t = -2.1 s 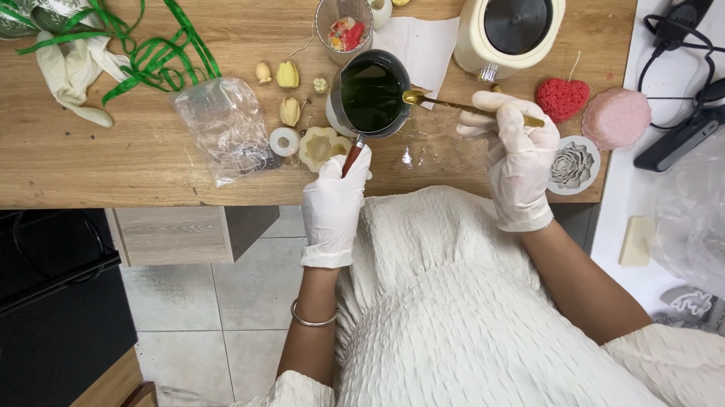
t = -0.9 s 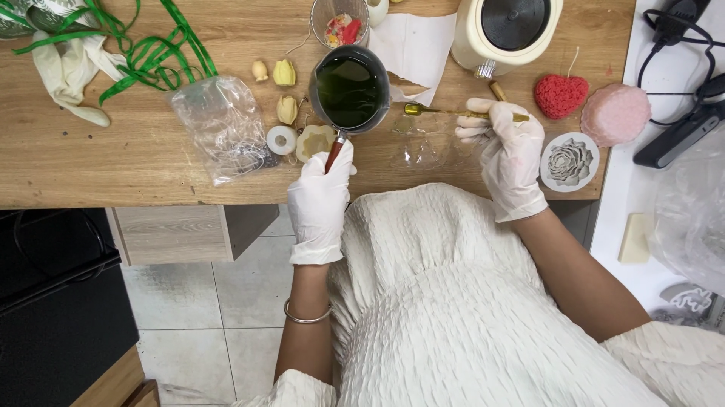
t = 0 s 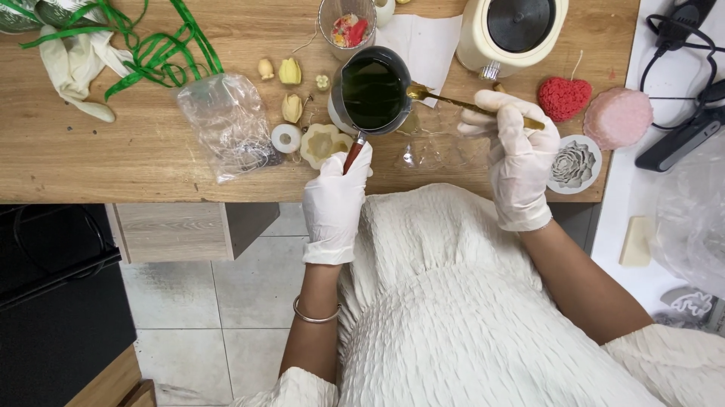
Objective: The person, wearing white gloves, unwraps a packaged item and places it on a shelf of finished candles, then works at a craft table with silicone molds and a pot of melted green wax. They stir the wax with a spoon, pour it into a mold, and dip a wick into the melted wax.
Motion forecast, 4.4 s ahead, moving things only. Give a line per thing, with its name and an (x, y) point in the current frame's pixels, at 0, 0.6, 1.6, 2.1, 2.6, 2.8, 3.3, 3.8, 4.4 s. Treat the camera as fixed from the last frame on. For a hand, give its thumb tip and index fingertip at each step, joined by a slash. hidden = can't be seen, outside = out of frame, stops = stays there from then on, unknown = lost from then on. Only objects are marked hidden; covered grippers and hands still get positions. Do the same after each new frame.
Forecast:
metal pouring pot with wooden handle: (372, 92) (385, 92) (349, 93) (372, 93) (383, 92) (380, 92) (349, 91) (357, 90) (379, 91)
long gold spoon: (473, 107) (458, 105) (426, 129) (466, 110) (448, 113) (451, 112) (462, 116) (431, 128) (448, 111)
left hand: (367, 150)/(365, 168) (379, 150)/(373, 165) (349, 149)/(350, 170) (367, 150)/(365, 169) (377, 150)/(372, 168) (374, 150)/(372, 168) (349, 144)/(352, 166) (354, 145)/(355, 163) (374, 148)/(369, 166)
right hand: (507, 109)/(486, 100) (494, 97)/(469, 95) (444, 147)/(436, 132) (499, 111)/(480, 103) (480, 108)/(457, 106) (488, 105)/(461, 104) (493, 109)/(473, 108) (459, 155)/(438, 133) (478, 108)/(458, 102)

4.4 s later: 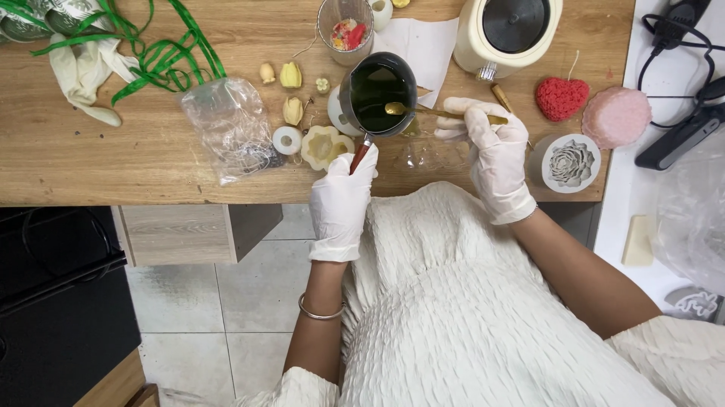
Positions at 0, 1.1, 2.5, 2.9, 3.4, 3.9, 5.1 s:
metal pouring pot with wooden handle: (378, 95) (355, 100) (377, 101) (380, 101) (382, 98) (384, 98) (390, 96)
long gold spoon: (446, 114) (455, 123) (469, 126) (471, 127) (472, 128) (473, 130) (480, 129)
left hand: (373, 151)/(369, 168) (352, 152)/(353, 167) (372, 152)/(362, 168) (374, 153)/(361, 164) (374, 151)/(362, 161) (376, 150)/(362, 163) (381, 148)/(365, 157)
right hand: (475, 110)/(456, 105) (480, 118)/(464, 116) (493, 123)/(480, 121) (495, 126)/(482, 121) (496, 129)/(483, 125) (495, 130)/(480, 126) (501, 131)/(484, 127)

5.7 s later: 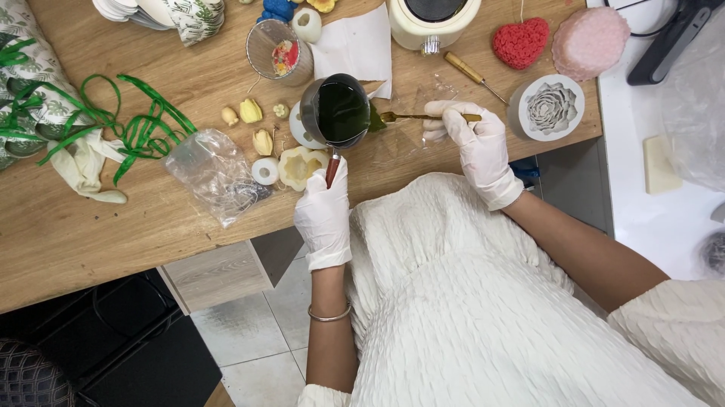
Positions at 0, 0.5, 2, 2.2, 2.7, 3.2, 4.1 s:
metal pouring pot with wooden handle: (335, 112) (337, 111) (335, 108) (337, 108) (338, 108) (339, 108) (358, 98)
long gold spoon: (431, 116) (432, 117) (440, 113) (441, 113) (442, 113) (442, 112) (463, 106)
left hand: (342, 164)/(334, 176) (344, 164)/(334, 175) (340, 160)/(338, 175) (343, 161)/(335, 176) (344, 160)/(334, 175) (344, 160)/(335, 174) (357, 152)/(350, 164)
right hand: (451, 113)/(435, 113) (453, 113)/(437, 114) (460, 110)/(445, 108) (462, 110)/(446, 108) (463, 110)/(448, 109) (464, 109)/(449, 107) (487, 102)/(469, 98)

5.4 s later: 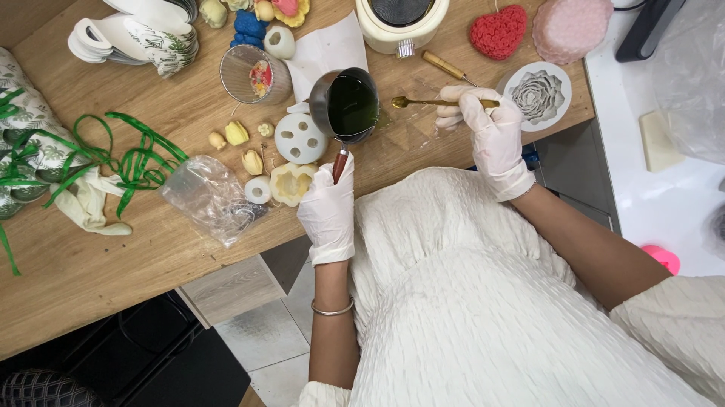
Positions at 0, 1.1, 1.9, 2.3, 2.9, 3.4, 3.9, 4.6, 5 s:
metal pouring pot with wooden handle: (344, 106) (345, 107) (344, 106) (344, 106) (344, 106) (346, 106) (343, 93) (362, 85) (358, 92)
long gold spoon: (445, 103) (444, 104) (443, 104) (444, 105) (444, 104) (446, 105) (464, 108) (472, 121) (475, 126)
left hand: (348, 161)/(340, 172) (347, 162)/(340, 173) (347, 162)/(340, 171) (347, 161)/(339, 173) (347, 161)/(340, 171) (348, 160)/(340, 169) (343, 150)/(344, 162) (360, 146)/(354, 158) (359, 151)/(349, 161)
right hand: (469, 98)/(452, 95) (465, 99)/(447, 97) (464, 99)/(447, 98) (465, 98)/(447, 97) (465, 99)/(447, 96) (466, 100)/(449, 97) (489, 105)/(472, 101) (504, 121)/(488, 119) (504, 125)/(486, 119)

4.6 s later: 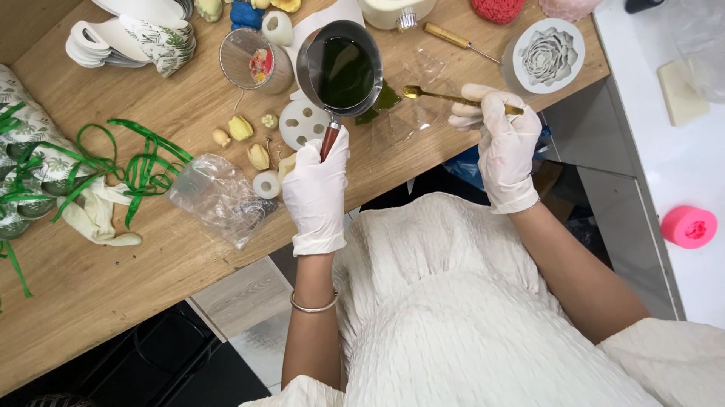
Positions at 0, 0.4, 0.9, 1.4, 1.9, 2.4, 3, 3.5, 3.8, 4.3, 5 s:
metal pouring pot with wooden handle: (340, 70) (337, 78) (336, 75) (335, 77) (332, 70) (325, 56) (329, 120) (307, 173) (233, 197) (240, 188) (256, 64)
long gold spoon: (462, 101) (465, 106) (466, 110) (468, 110) (479, 103) (522, 37) (363, 159) outside stops
white paper tissue: (328, 14) (328, 14) (328, 14) (328, 14) (328, 14) (328, 14) (328, 14) (328, 14) (283, 104) (275, 68) outside
left hand: (342, 136)/(339, 149) (342, 141)/(334, 153) (339, 139)/(330, 149) (338, 139)/(331, 153) (330, 129)/(339, 150) (291, 137)/(317, 164) (318, 180)/(331, 205) (320, 223)/(336, 246) (274, 252)/(301, 267) (275, 250)/(313, 259) (287, 159)/(334, 177)
right hand: (496, 98)/(479, 97) (496, 101)/(476, 98) (496, 105)/(476, 104) (497, 104)/(476, 103) (511, 97)/(488, 95) (575, 21)/(521, 25) (356, 167)/(357, 123) (398, 106)/(382, 80) (313, 80)/(296, 70) (328, 20)/(332, 8) (332, 55)/(297, 33)

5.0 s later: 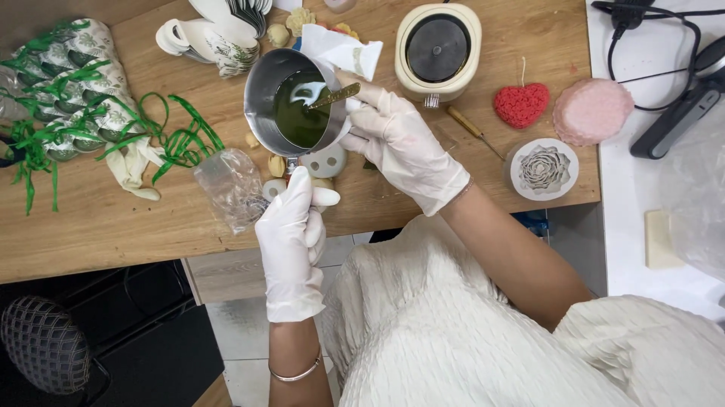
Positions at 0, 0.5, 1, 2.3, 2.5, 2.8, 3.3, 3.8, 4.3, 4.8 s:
metal pouring pot with wooden handle: (296, 104) (300, 109) (273, 109) (303, 124) (343, 106) (400, 56) (432, 48) stops
white paper tissue: (340, 57) (346, 39) (355, 136) (316, 173) (390, 141) (527, 158) (555, 216) (530, 222) hidden hidden
left hand: (297, 175)/(328, 198) (311, 170)/(338, 192) (275, 174)/(309, 194) (305, 187)/(328, 211) (342, 165)/(359, 182) (388, 109)/(398, 140) (431, 101)/(447, 123) (341, 165)/(334, 147) (346, 170)/(352, 131) (367, 173)/(367, 127)
right hand: (353, 110)/(334, 85) (363, 107)/(355, 74) (387, 136)/(366, 122) (372, 111)/(322, 128) (424, 138)/(397, 132) (524, 179)/(504, 153) (535, 213)/(526, 201) (496, 210)/(494, 192) (478, 170)/(470, 159) (458, 182)/(465, 182)

